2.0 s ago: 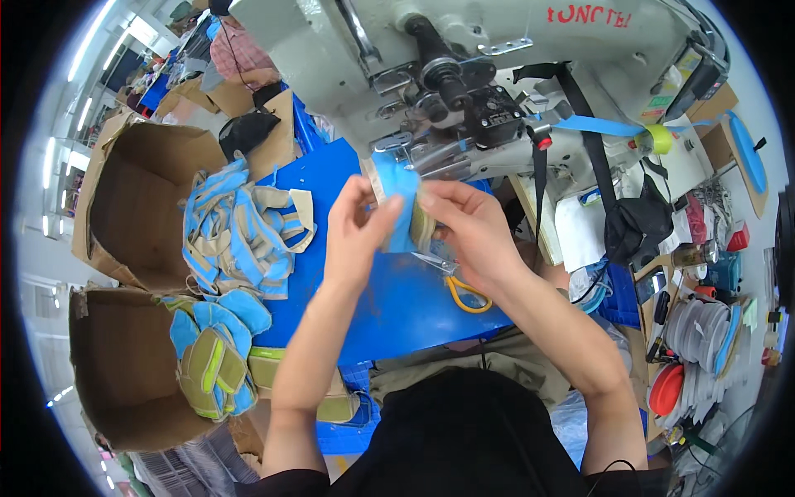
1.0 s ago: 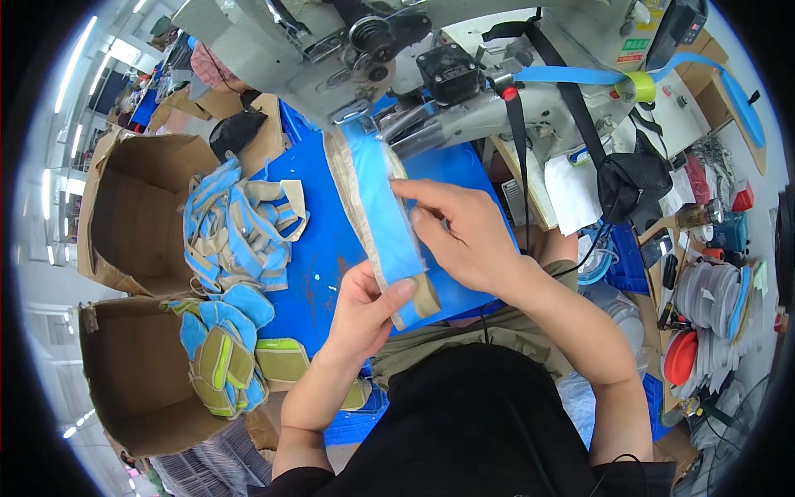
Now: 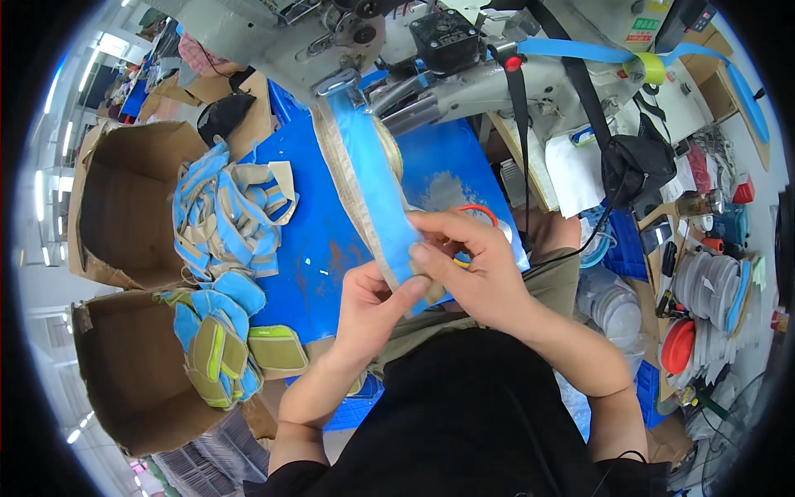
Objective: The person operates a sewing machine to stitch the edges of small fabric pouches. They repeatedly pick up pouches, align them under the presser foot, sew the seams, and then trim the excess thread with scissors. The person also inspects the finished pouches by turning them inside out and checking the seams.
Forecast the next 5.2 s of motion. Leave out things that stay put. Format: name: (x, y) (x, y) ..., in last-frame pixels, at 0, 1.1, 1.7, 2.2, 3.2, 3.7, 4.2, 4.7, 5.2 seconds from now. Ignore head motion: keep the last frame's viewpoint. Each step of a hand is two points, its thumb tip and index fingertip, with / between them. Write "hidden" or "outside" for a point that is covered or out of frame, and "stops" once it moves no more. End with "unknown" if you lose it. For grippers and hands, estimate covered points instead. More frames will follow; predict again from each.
blue and beige fabric pouch: (375, 199) (376, 201) (377, 194) (375, 176) (365, 171) (365, 169) (360, 160) stops
left hand: (418, 283)/(426, 265) (418, 284)/(425, 271) (387, 246)/(395, 232) (317, 118)/(312, 113) (370, 179)/(363, 161) (377, 184)/(381, 160) (363, 156)/(363, 134) (375, 168)/(375, 147) (363, 161)/(371, 132)
right hand: (418, 261)/(409, 232) (395, 196)/(400, 205) (396, 195)/(394, 209) (398, 194)/(396, 211) (375, 176)/(385, 158) (387, 186)/(394, 174) (373, 155)/(382, 139) (374, 167)/(382, 150) (375, 161)/(379, 143)

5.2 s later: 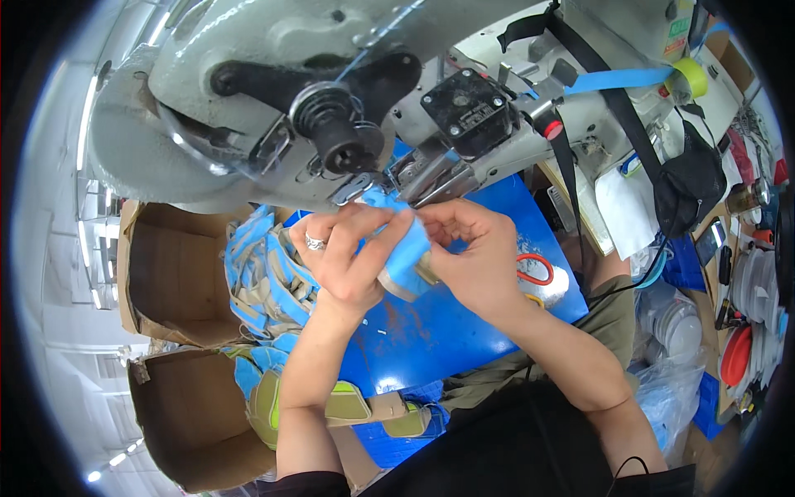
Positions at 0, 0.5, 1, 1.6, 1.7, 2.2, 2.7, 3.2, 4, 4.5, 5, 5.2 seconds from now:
blue and beige fabric pouch: (402, 242) (399, 244) (414, 253) (412, 257) (410, 268) (394, 268) (412, 256) (389, 251) (401, 255) (403, 248) (396, 242) (393, 246)
left hand: (404, 244)/(406, 216) (407, 252)/(406, 237) (409, 243)/(412, 221) (411, 261)/(409, 231) (410, 266)/(405, 233) (409, 259)/(407, 232) (418, 266)/(415, 220) (397, 242)/(389, 207) (407, 260)/(404, 217) (390, 243)/(397, 209) (380, 222)/(395, 211) (375, 223)/(389, 209)
right hand: (417, 239)/(418, 220) (415, 243)/(419, 220) (429, 245)/(422, 225) (430, 262)/(422, 240) (427, 265)/(420, 240) (427, 271)/(418, 241) (436, 258)/(422, 233) (420, 246)/(410, 221) (420, 237)/(416, 227) (418, 230)/(414, 215) (420, 242)/(426, 223) (414, 243)/(423, 225)

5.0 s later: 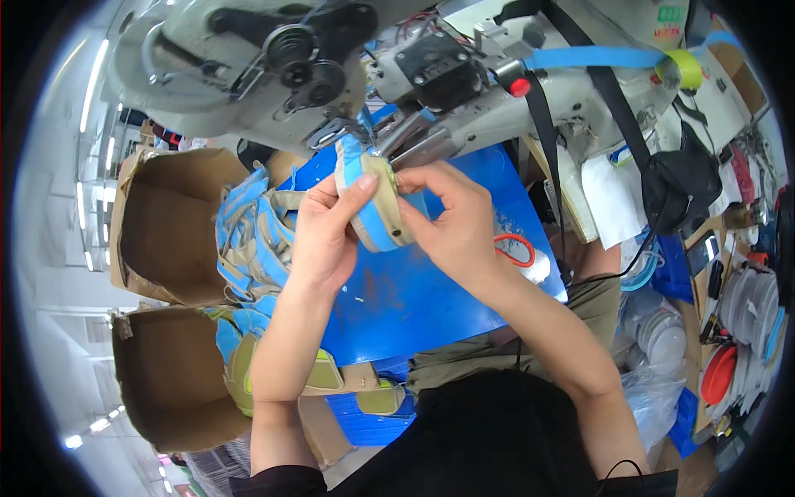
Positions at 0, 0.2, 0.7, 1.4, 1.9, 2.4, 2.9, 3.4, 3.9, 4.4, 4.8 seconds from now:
blue and beige fabric pouch: (373, 199) (370, 203) (375, 196) (385, 203) (392, 216) (380, 225) (392, 223) (391, 215) (387, 212) (387, 210) (371, 198)
left hand: (358, 177)/(376, 171) (354, 177)/(370, 167) (391, 190)/(377, 171) (394, 180)/(370, 150) (397, 176)/(370, 139) (361, 204)/(363, 195) (397, 193)/(398, 185) (391, 174)/(392, 172) (385, 172)/(384, 161) (397, 194)/(398, 185) (380, 180)/(382, 169)
right hand: (396, 201)/(403, 183) (392, 203)/(401, 185) (401, 199)/(403, 182) (404, 198)/(399, 174) (410, 202)/(400, 182) (407, 215)/(402, 193) (425, 237)/(415, 209) (427, 243)/(419, 218) (425, 232)/(417, 206) (426, 244)/(417, 218) (404, 219)/(399, 195)

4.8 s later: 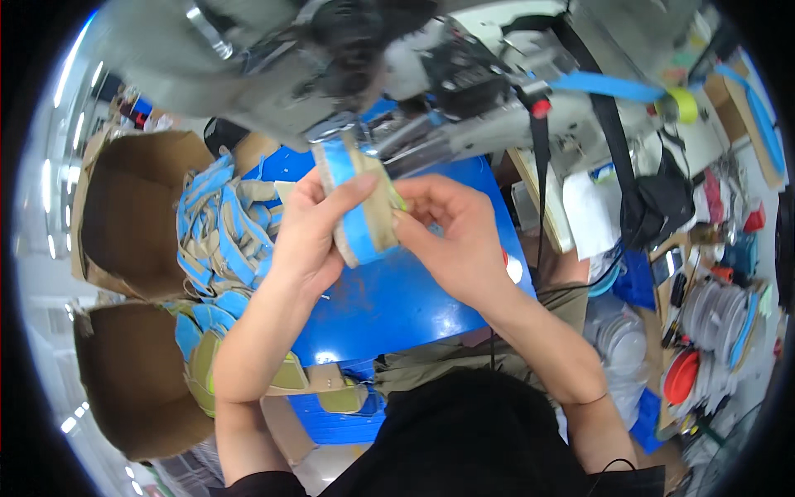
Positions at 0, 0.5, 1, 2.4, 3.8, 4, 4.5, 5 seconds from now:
blue and beige fabric pouch: (358, 199) (354, 206) (365, 201) (351, 181) (361, 197) (364, 198) (356, 198) (369, 194)
left hand: (370, 181)/(370, 169) (344, 198)/(364, 195) (380, 200)/(384, 189) (372, 192)/(368, 169) (376, 180)/(363, 155) (372, 175)/(363, 153) (348, 177)/(362, 174) (381, 176)/(376, 167)
right hand: (392, 224)/(387, 198) (393, 225)/(392, 206) (404, 227)/(400, 211) (387, 207)/(388, 182) (388, 211)/(385, 183) (388, 205)/(383, 180) (394, 227)/(386, 202) (399, 226)/(395, 205)

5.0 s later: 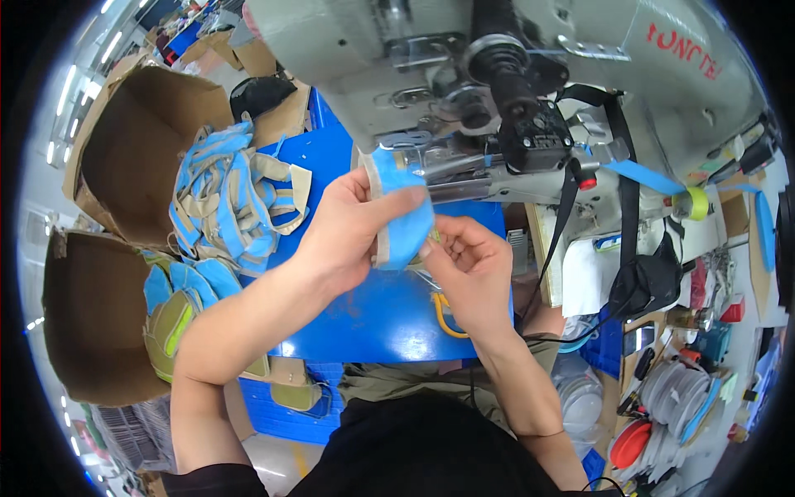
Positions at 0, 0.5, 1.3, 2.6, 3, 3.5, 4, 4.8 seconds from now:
blue and beige fabric pouch: (400, 209) (401, 210) (387, 225) (381, 206) (387, 199) (392, 190) (397, 192) (394, 208)
left hand: (419, 196)/(415, 184) (424, 194)/(413, 178) (362, 176)/(386, 178) (397, 186)/(397, 184) (394, 201)/(396, 180) (410, 208)/(401, 180) (422, 206)/(410, 176) (409, 198)/(399, 159)
right hand: (419, 247)/(420, 226) (421, 238)/(421, 214) (419, 226)/(425, 203) (401, 219)/(407, 209) (415, 226)/(418, 212) (418, 227)/(423, 209) (415, 222)/(422, 208) (400, 224)/(413, 209)

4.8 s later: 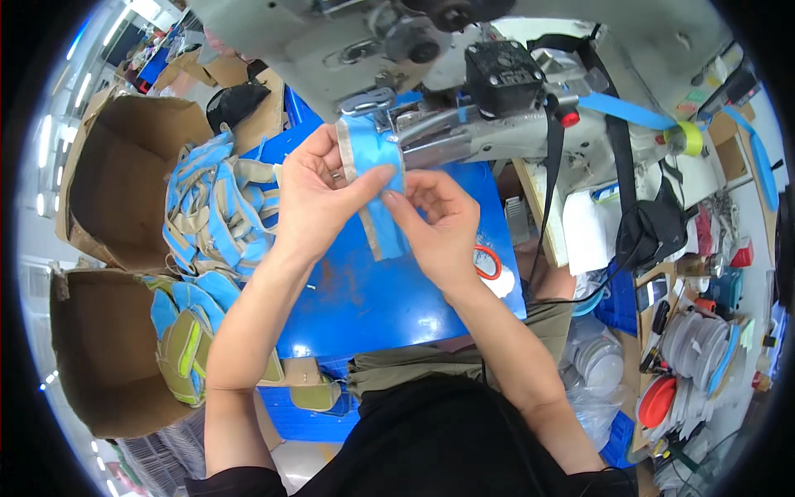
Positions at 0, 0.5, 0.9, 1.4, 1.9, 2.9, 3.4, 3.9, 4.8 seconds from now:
blue and beige fabric pouch: (375, 184) (390, 221) (389, 207) (384, 211) (385, 219) (375, 188) (377, 153) (372, 153) (361, 270)
scissors with red and yellow handles: (472, 263) (472, 263) (472, 263) (472, 263) (472, 263) (472, 263) (472, 263) (472, 263) (453, 272)
left hand: (388, 171)/(373, 133) (399, 166)/(379, 130) (395, 160)/(375, 130) (378, 163)/(368, 139) (361, 142)/(363, 135) (368, 146)/(360, 122) (366, 134)/(370, 126) (364, 160)/(367, 154) (314, 259)/(332, 243)
right hand: (385, 200)/(396, 183) (400, 191)/(400, 174) (503, 162)/(497, 149) (419, 188)/(424, 175) (397, 196)/(389, 184) (401, 176)/(392, 165) unknown

